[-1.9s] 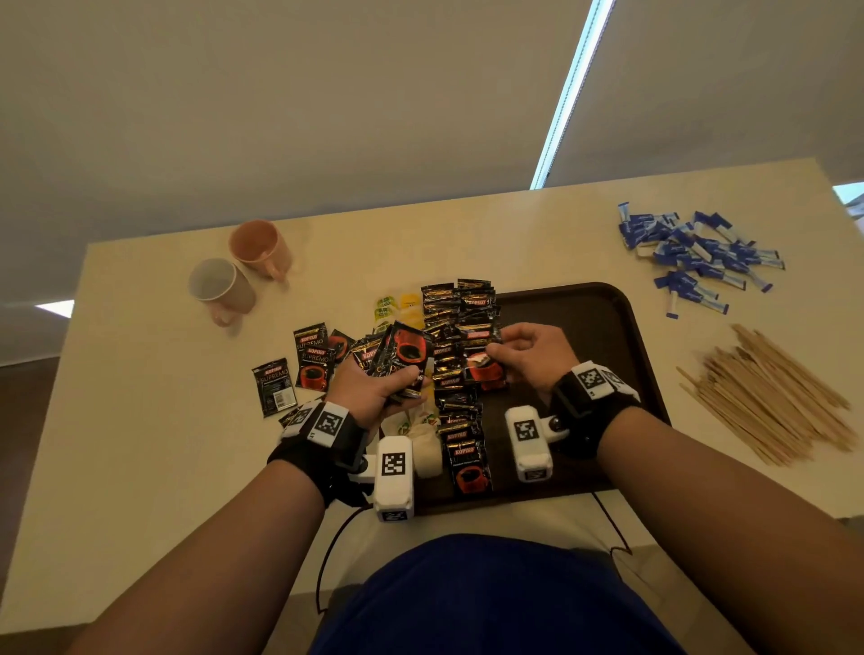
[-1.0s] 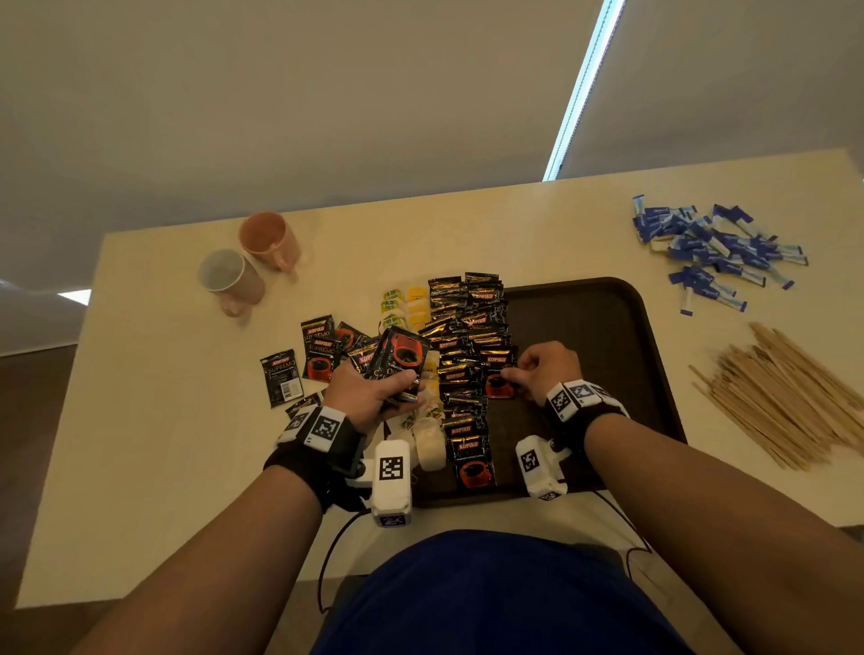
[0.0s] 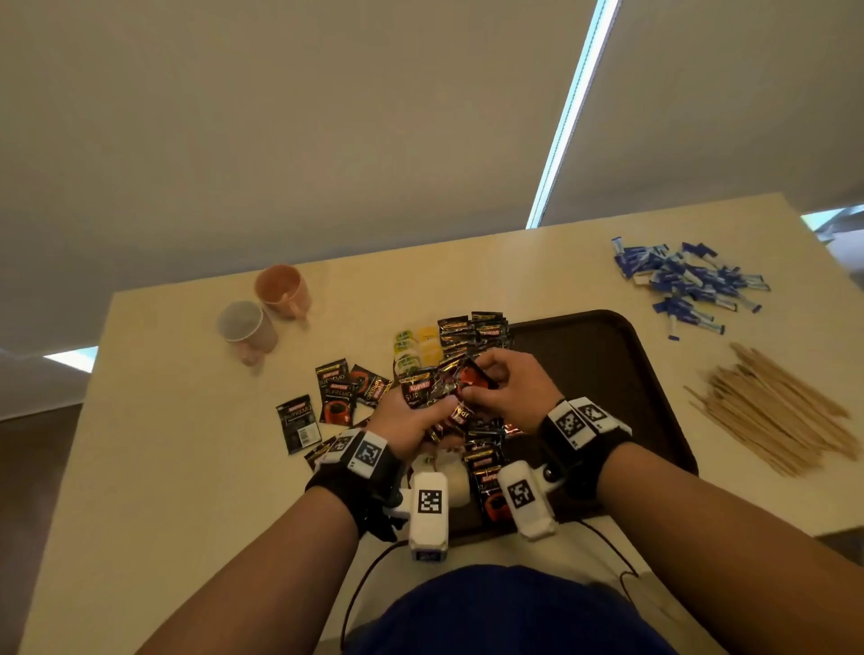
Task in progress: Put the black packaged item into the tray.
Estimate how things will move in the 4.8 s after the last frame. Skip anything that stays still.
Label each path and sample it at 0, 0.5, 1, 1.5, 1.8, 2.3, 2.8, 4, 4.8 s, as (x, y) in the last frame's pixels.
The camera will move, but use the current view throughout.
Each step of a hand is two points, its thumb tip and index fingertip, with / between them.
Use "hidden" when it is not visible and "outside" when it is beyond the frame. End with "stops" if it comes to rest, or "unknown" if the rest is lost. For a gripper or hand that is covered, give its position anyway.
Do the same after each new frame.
bunch of black coffee sachets: (439, 384) (419, 385) (430, 396) (426, 395) (421, 393) (424, 395) (460, 414) (435, 417) (434, 413)
black coffee sachet: hidden (497, 398) (529, 419) (519, 418) (513, 420) (511, 412) hidden hidden hidden
left hand: (458, 402)/(448, 390) (435, 392)/(430, 389) (443, 403)/(440, 398) (437, 400)/(433, 396) (432, 399)/(428, 395) (438, 399)/(434, 395) (480, 413)/(472, 406) (441, 419)/(446, 409) (440, 413)/(446, 403)
right hand: (464, 394)/(466, 376) (513, 392)/(513, 378) (545, 412)/(542, 407) (529, 423)/(537, 422) (517, 414)/(529, 407) (516, 406)/(529, 399) (482, 404)/(479, 397) (536, 414)/(537, 414) (529, 407)/(528, 401)

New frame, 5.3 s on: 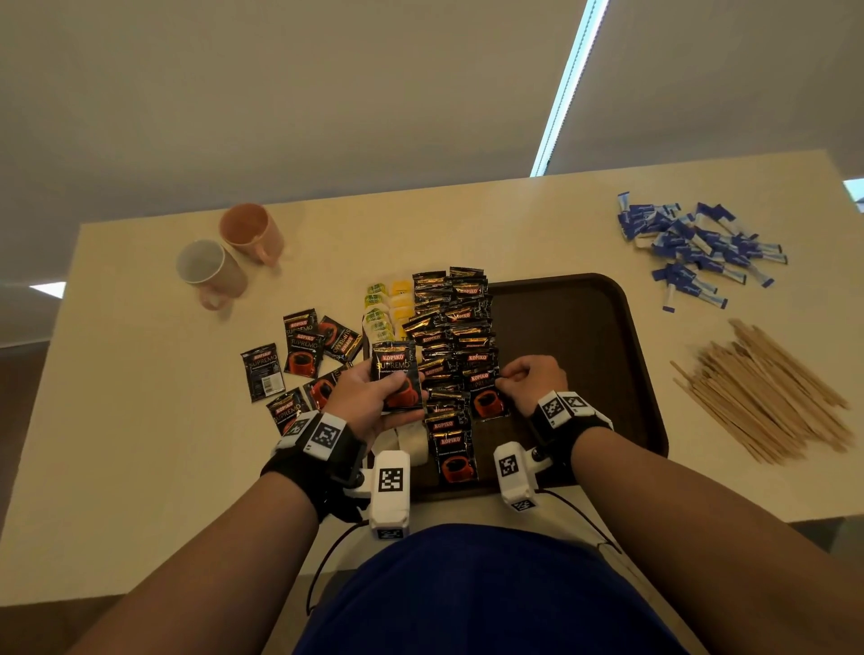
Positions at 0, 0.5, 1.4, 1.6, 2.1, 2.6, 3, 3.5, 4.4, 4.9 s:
bunch of black coffee sachets: (396, 371) (393, 371) (414, 367) (407, 368) (396, 370) (398, 369) (408, 367) hidden hidden hidden
black coffee sachet: hidden hidden (432, 358) (481, 367) (488, 397) (482, 381) (483, 384) hidden hidden hidden
black coffee sachet: hidden hidden hidden hidden hidden hidden hidden (429, 359) (488, 387) (483, 390)
left hand: (402, 372)/(408, 362) (402, 371)/(406, 362) (433, 383)/(427, 365) (412, 380)/(418, 361) (401, 380)/(407, 360) (402, 383)/(407, 361) (410, 383)/(409, 359) (419, 363)/(410, 339) (381, 367)/(382, 361) (370, 371)/(373, 365)
right hand: (499, 379)/(500, 376) (496, 370)/(499, 370) (437, 375)/(440, 369) (483, 368)/(485, 360) (488, 401)/(506, 399) (481, 385)/(503, 373) (487, 360)/(507, 364) (439, 361)/(442, 354) (497, 389)/(504, 385) (492, 388)/(501, 383)

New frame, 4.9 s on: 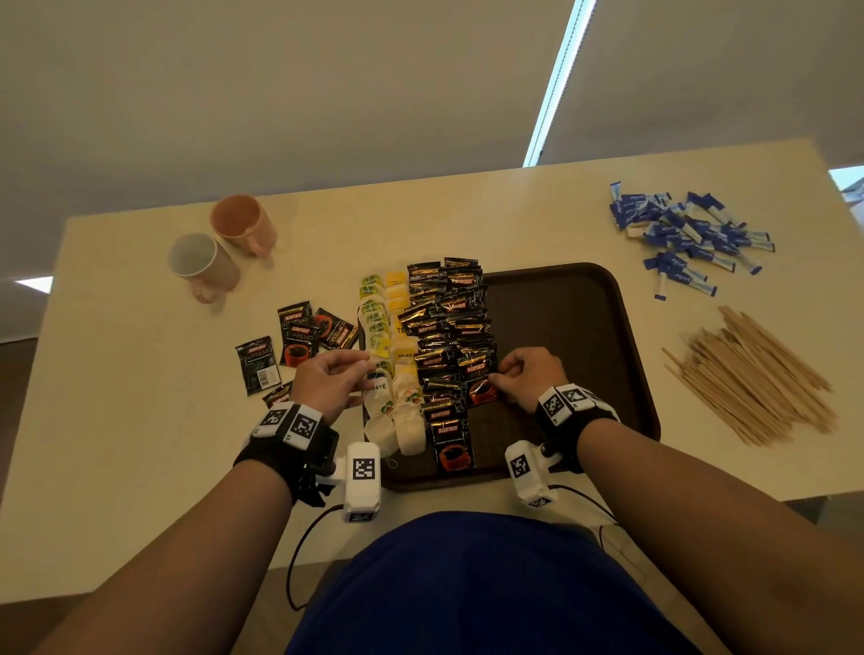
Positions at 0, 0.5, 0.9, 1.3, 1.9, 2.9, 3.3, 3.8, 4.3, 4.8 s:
pile of black coffee sachets: (294, 351) (294, 351) (294, 351) (294, 351) (294, 351) (276, 365) (267, 358) (258, 349) (269, 328) (366, 349)
left hand: (366, 362)/(369, 356) (360, 367)/(362, 361) (355, 368)/(359, 361) (349, 366)/(351, 358) (346, 364)/(348, 354) (297, 410)/(273, 332) (290, 386)/(264, 337) (289, 366)/(273, 345) (295, 338)/(288, 323) (382, 349)/(373, 335)
right hand: (488, 377)/(497, 372) (498, 375)/(495, 348) (502, 327)/(499, 304) (490, 310)/(488, 310) (482, 295)/(472, 303) (323, 365)/(323, 306) (314, 361)/(311, 323) (300, 355)/(301, 331) (317, 316)/(317, 292) (456, 317)/(453, 304)

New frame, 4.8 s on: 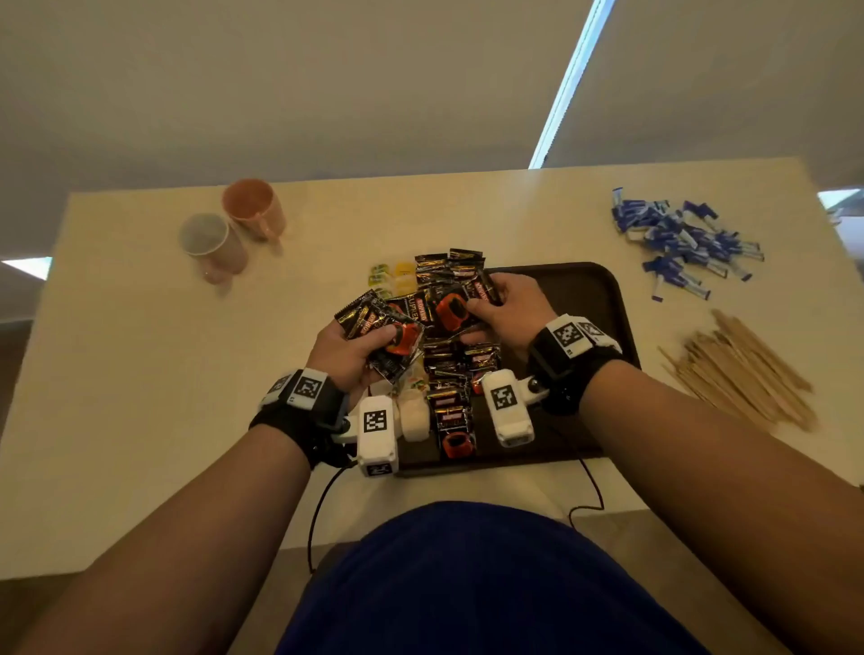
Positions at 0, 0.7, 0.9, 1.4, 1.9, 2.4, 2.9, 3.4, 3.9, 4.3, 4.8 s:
pile of black coffee sachets: (383, 328) (386, 347) (386, 348) (400, 344) (401, 348) (398, 348) (395, 350) (409, 352) (414, 353) (416, 356) (411, 364)
black coffee sachet: (463, 303) (487, 381) (487, 379) (487, 382) (487, 382) hidden hidden hidden hidden hidden hidden
black coffee sachet: hidden hidden hidden (434, 325) (459, 323) (494, 386) (489, 387) (489, 398) (489, 398) hidden hidden
black coffee sachet: hidden hidden hidden hidden hidden hidden hidden hidden (465, 348) (495, 402) (488, 389)
left hand: (394, 332)/(384, 319) (391, 351)/(370, 335) (391, 352)/(371, 335) (406, 350)/(388, 334) (412, 353)/(397, 338) (407, 349)/(392, 332) (404, 351)/(389, 335) (429, 352)/(407, 334) (413, 361)/(408, 337) (414, 362)/(409, 341) (412, 372)/(406, 350)
right hand: (468, 304)/(464, 292) (490, 377)/(492, 357) (490, 377)/(500, 353) (481, 330)/(493, 328) (484, 312)/(481, 306) (493, 368)/(494, 368) (489, 365)/(494, 359) (464, 333)/(478, 341) (479, 347)/(478, 338) (508, 405)/(511, 399) (496, 390)/(506, 392)

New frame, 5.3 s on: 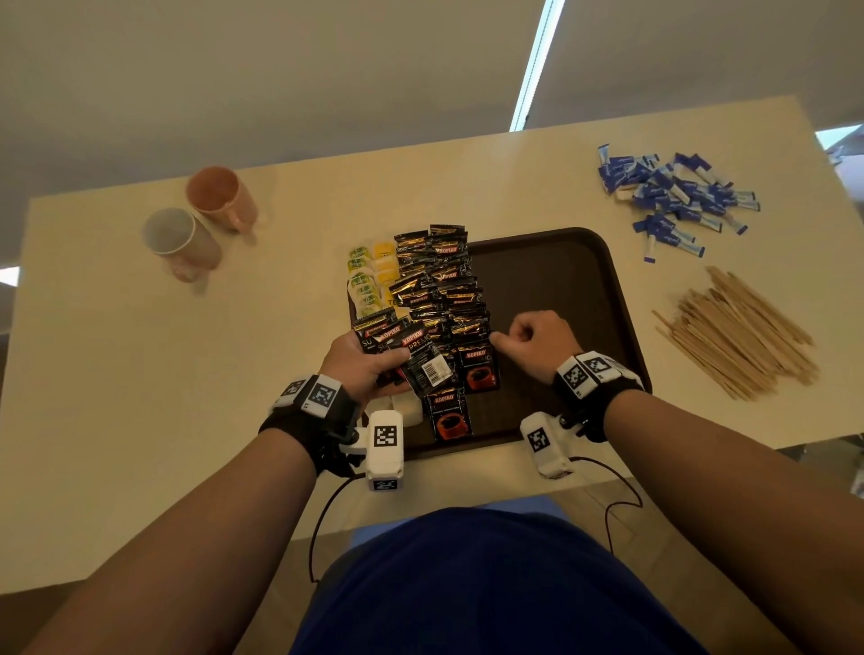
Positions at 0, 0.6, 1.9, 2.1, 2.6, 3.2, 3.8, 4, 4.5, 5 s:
black coffee sachet: hidden hidden hidden hidden (467, 346) (481, 383) (497, 397) (497, 397) hidden hidden
black coffee sachet: hidden hidden hidden hidden hidden (449, 357) (471, 359) (481, 358) (508, 396) (488, 408)
left hand: (406, 354)/(395, 336) (418, 342)/(411, 324) (413, 346)/(402, 332) (420, 347)/(409, 332) (412, 347)/(413, 331) (434, 373)/(431, 344) (454, 376)/(444, 360) (460, 379)/(454, 359) (424, 354)/(428, 349) (386, 357)/(390, 352)
right hand: (491, 336)/(512, 348) (442, 337)/(432, 322) (489, 368)/(507, 370) (490, 327)/(511, 348) (482, 351)/(483, 351) (493, 390)/(501, 388) (492, 352)/(486, 358) (474, 370)/(479, 371) (507, 398)/(524, 404) (492, 401)/(503, 405)

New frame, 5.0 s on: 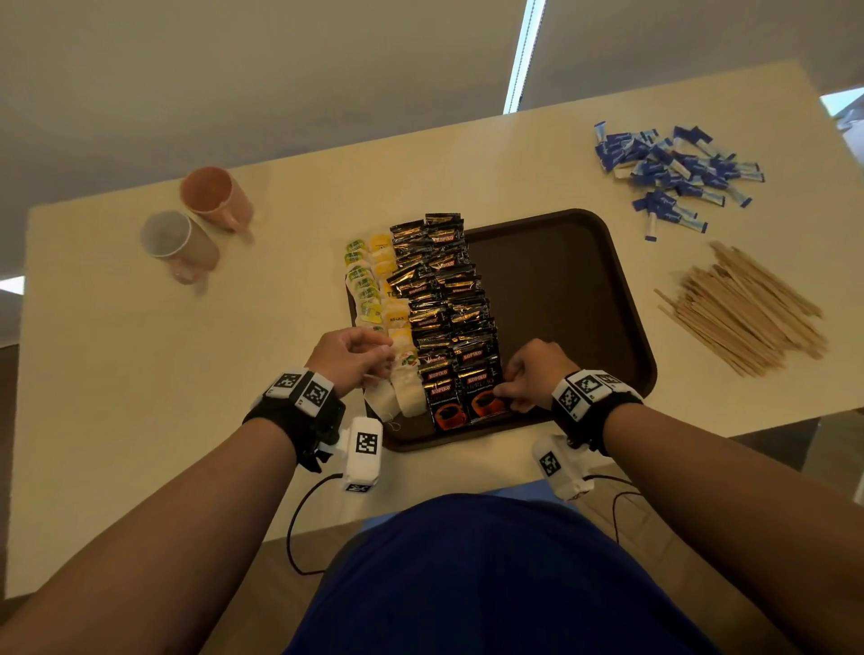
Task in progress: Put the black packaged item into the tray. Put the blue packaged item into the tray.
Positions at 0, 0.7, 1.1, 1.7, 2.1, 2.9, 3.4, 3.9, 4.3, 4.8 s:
black coffee sachet: (482, 394) (454, 384) (454, 384) (454, 384) hidden hidden hidden hidden hidden hidden
bunch of blue stick packets: (653, 162) (653, 162) (653, 162) (653, 162) (653, 162) (637, 159) (625, 171) (603, 140) (519, 197) (476, 199)
dark brown tray: (498, 328) (498, 329) (474, 326) (458, 324) stops
left hand: (387, 349)/(391, 344) (373, 371)/(359, 357) (347, 366)/(338, 353) (409, 290)/(415, 282) (532, 287)/(540, 281) (567, 252)/(573, 247) (574, 243)/(580, 238) (624, 189)/(583, 190) (567, 191)/(555, 193) (489, 176)/(498, 195)
right hand: (495, 388)/(506, 392) (531, 425)/(531, 398) (502, 421)/(497, 406) (489, 333)/(493, 339) (594, 253)/(597, 261) (665, 211)/(622, 144) (648, 187)/(629, 172) (618, 162)/(616, 150) (536, 229)/(521, 210) (481, 228)/(467, 191)

